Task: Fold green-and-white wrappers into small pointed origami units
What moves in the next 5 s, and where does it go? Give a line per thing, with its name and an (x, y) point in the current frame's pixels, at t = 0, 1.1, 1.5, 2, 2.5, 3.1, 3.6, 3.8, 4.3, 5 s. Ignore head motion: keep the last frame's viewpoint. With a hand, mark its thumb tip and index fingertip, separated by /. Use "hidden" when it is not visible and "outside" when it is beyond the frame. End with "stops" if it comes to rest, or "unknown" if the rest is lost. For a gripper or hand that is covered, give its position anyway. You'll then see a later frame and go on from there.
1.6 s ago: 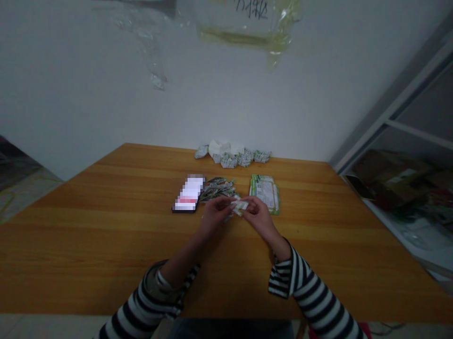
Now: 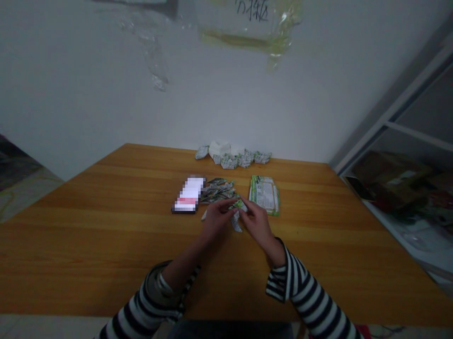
left hand: (239, 210)/(239, 201) (241, 213)/(243, 210) (238, 203)/(239, 202) (240, 211)/(240, 207) (239, 212)/(239, 206) (238, 204)/(238, 206) (241, 207)/(241, 201) (237, 205)/(238, 207) (236, 205)/(237, 208) (238, 204)/(239, 202)
right hand: (241, 210)/(239, 196) (242, 207)/(237, 204) (248, 204)/(242, 195) (246, 207)/(239, 196) (245, 211)/(241, 205) (246, 204)/(245, 209) (245, 205)/(245, 201) (242, 207)/(240, 199) (242, 209)/(240, 201) (243, 210)/(241, 195)

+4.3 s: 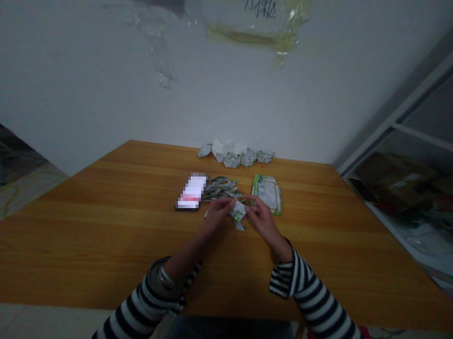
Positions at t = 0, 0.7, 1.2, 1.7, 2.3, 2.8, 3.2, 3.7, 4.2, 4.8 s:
green-and-white folded wrapper: (239, 211) (239, 205) (244, 203) (242, 203) (248, 207) (247, 206) (245, 204) stops
left hand: (239, 203)/(240, 207) (241, 202)/(242, 201) (243, 203)/(243, 199) (242, 204)/(241, 197) (247, 211)/(254, 209) (247, 211)/(253, 205) (249, 216)/(251, 206) (247, 214)/(251, 202) (241, 204)/(244, 198) (240, 204)/(242, 207)
right hand: (245, 208)/(243, 199) (246, 209)/(244, 193) (249, 204)/(248, 206) (248, 203)/(254, 198) (248, 204)/(244, 199) (248, 203)/(244, 194) (244, 209)/(242, 195) (247, 208)/(243, 194) (249, 207)/(244, 205) (244, 209)/(244, 204)

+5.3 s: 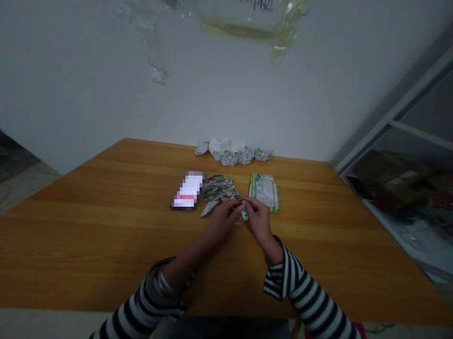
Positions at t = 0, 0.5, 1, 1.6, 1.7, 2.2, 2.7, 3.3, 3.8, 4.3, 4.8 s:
green-and-white folded wrapper: (243, 211) (240, 205) (237, 201) (239, 204) (240, 203) (240, 200) (241, 203) (241, 208) (241, 204) (243, 203) (239, 202)
left hand: (242, 208)/(244, 207) (238, 210)/(244, 200) (235, 204)/(238, 202) (236, 205)/(238, 202) (233, 206)/(238, 200) (233, 199)/(238, 192) (233, 200)/(239, 200) (241, 212)/(240, 207) (240, 213)/(241, 210) (238, 214)/(240, 213) (240, 208)/(242, 200)
right hand: (244, 202)/(240, 198) (244, 200)/(238, 201) (240, 203)/(234, 201) (244, 201)/(239, 203) (248, 199)/(243, 201) (250, 199)/(244, 198) (241, 212)/(240, 204) (244, 213)/(242, 208) (246, 210)/(243, 211) (252, 205)/(245, 208) (250, 207)/(241, 206)

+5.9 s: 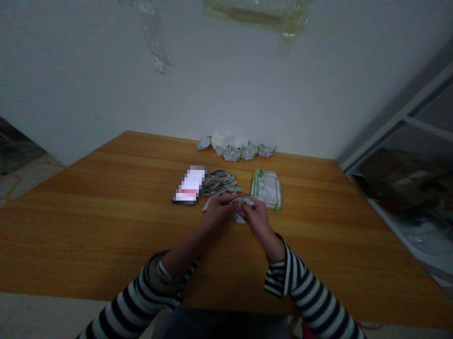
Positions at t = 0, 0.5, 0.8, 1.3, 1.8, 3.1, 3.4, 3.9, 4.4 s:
left hand: (241, 206)/(242, 198) (242, 206)/(244, 198) (239, 196)/(242, 197) (239, 202)/(241, 196) stops
right hand: (241, 202)/(239, 198) (246, 199)/(243, 198) (246, 200)/(241, 197) (245, 200)/(239, 195) (248, 199)/(245, 191) (247, 202)/(244, 196) stops

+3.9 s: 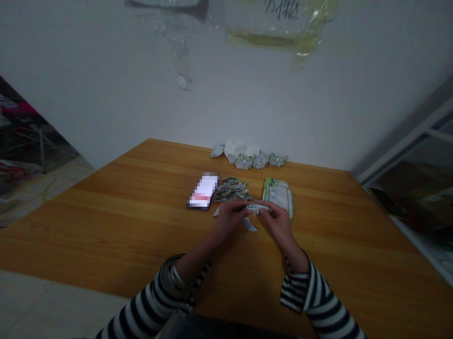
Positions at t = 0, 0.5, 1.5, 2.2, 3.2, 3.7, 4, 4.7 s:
left hand: (254, 211)/(254, 205) (254, 211)/(254, 206) (253, 211)/(252, 206) (251, 211)/(253, 206) (252, 210)/(252, 211) (253, 212)/(254, 211) (251, 213)/(249, 217) (254, 213)/(256, 211)
right hand: (259, 210)/(256, 203) (259, 210)/(256, 204) (259, 210)/(255, 204) (260, 210)/(256, 206) (258, 210)/(258, 211) (257, 210)/(257, 212) (259, 210)/(255, 216) (261, 210)/(259, 218)

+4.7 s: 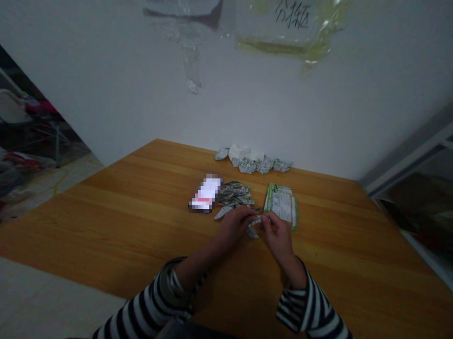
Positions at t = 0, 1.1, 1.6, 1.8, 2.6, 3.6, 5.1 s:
flat green-and-white wrapper: (281, 203) (281, 203) (281, 203) (281, 203) (280, 203) (279, 205) (259, 206)
left hand: (256, 219)/(259, 218) (254, 213)/(250, 225) (232, 197)/(237, 190) (231, 195)/(236, 188) (234, 197)/(240, 191) (238, 198)/(243, 193) (253, 209)/(257, 204)
right hand: (263, 217)/(261, 225) (263, 213)/(261, 224) (269, 212)/(260, 205) (276, 212)/(275, 203) (274, 221)/(276, 206) (277, 222)/(279, 206) (271, 211)/(271, 224)

